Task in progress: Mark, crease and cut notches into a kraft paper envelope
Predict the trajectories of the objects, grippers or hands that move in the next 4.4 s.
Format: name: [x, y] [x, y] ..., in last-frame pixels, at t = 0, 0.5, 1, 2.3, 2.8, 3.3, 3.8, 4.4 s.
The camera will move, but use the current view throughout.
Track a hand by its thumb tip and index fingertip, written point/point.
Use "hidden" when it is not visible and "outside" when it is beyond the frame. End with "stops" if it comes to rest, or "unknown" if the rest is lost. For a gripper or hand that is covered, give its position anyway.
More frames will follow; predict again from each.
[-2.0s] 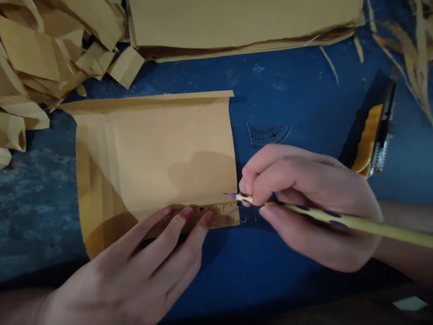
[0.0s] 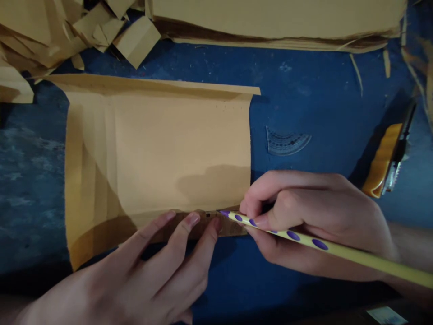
yellow pencil with purple spots: [316, 243] [316, 241] [315, 241] [318, 239] [317, 237] [326, 242] [324, 235] [321, 233]
right hand: [252, 217]/[280, 240] [252, 216]/[276, 239] [251, 216]/[276, 238] [260, 217]/[286, 237] [258, 215]/[283, 235] [264, 216]/[297, 239] [266, 212]/[298, 233] [267, 211]/[296, 230]

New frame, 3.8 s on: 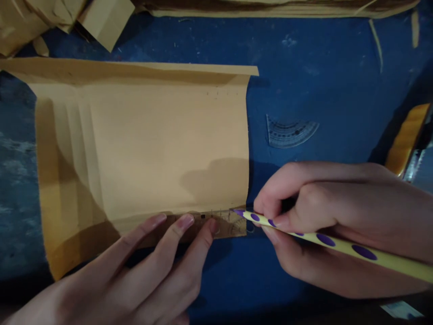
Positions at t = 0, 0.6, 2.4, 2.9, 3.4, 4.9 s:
yellow pencil with purple spots: [335, 243] [330, 239] [338, 235] [340, 235] [390, 240] [317, 321]
clear stencil ruler: [202, 225] [202, 225] [202, 225] [202, 225] [235, 236] [211, 144]
right hand: [266, 214]/[303, 239] [267, 212]/[301, 235] [272, 211]/[306, 241] [278, 212]/[307, 234] [337, 228]/[387, 256] [266, 216]/[254, 231]

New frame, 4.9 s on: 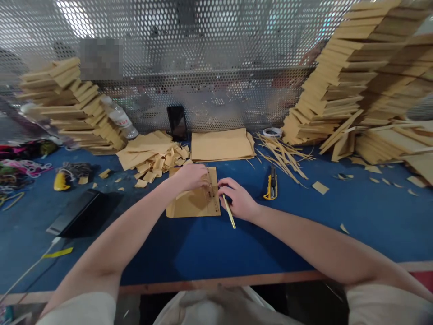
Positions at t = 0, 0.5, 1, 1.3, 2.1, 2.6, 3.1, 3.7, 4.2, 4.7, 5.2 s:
yellow pencil with purple spots: [229, 211] [235, 188] [228, 169] [224, 170] [232, 164] stops
clear stencil ruler: [212, 191] [208, 196] [195, 210] [197, 210] [206, 208] stops
left hand: [207, 184]/[208, 175] [202, 182]/[202, 172] [194, 199]/[197, 181] [196, 202]/[199, 181] [205, 224]/[205, 184] [207, 226]/[206, 184] stops
right hand: [222, 197]/[217, 198] [226, 178]/[228, 167] [227, 170]/[230, 162] [228, 172]/[230, 168] [223, 180]/[223, 178] [214, 178]/[213, 171] [211, 180]/[212, 172] [212, 179]/[211, 173] [212, 179]/[212, 172] [209, 179]/[211, 173] [208, 179]/[208, 173]

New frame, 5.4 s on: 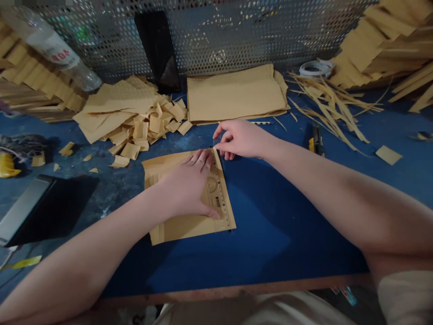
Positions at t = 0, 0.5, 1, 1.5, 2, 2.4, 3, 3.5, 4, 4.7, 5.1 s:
clear stencil ruler: [216, 190] [217, 191] [216, 191] [216, 192] [217, 193] [217, 192] [217, 191] [213, 192] [212, 222] [254, 250] [236, 193]
broken clear protractor piece: [218, 145] [216, 148] [218, 148] [217, 146] [218, 153] [221, 174] [232, 215] [269, 215] [274, 220] stops
left hand: [219, 218]/[211, 157] [219, 219]/[211, 157] [219, 219]/[211, 156] [218, 216]/[211, 157] [217, 216]/[210, 159] [215, 212]/[212, 154] [219, 215]/[211, 154] [215, 220]/[208, 159] [208, 233]/[201, 184] [204, 168]/[202, 156] [205, 167]/[210, 143]
right hand: [215, 151]/[215, 142] [215, 149]/[215, 143] [215, 147]/[214, 143] [216, 145]/[213, 145] [219, 155]/[214, 153] [224, 176]/[221, 174] [237, 221]/[233, 217] [269, 223]/[262, 216] [230, 279]/[226, 248] [297, 294]/[287, 318] [256, 225]/[244, 219]

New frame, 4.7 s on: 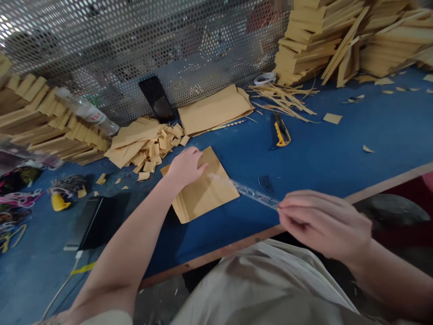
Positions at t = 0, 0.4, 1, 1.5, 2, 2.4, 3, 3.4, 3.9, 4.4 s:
clear stencil ruler: [249, 192] [231, 168] [222, 164] [216, 167] [216, 169] [215, 174] [218, 177] stops
broken clear protractor piece: [265, 182] [265, 182] [265, 182] [265, 182] [265, 182] [265, 182] [266, 180] [266, 178] [231, 178] [225, 171]
left hand: [206, 163]/[203, 156] [207, 162]/[205, 145] [207, 163]/[211, 143] [203, 161]/[211, 151] [218, 172]/[210, 155] [223, 186]/[211, 155] [223, 189]/[213, 158] [223, 188]/[213, 157] [220, 188]/[212, 159] [220, 189]/[212, 162]
right hand: [281, 207]/[277, 220] [251, 184]/[242, 183] [239, 187]/[228, 184] [232, 192]/[219, 183] [229, 196]/[224, 193] [225, 200]/[224, 196] [243, 186]/[241, 178] [263, 181]/[264, 173] [234, 179]/[229, 183] [229, 176]/[223, 175]

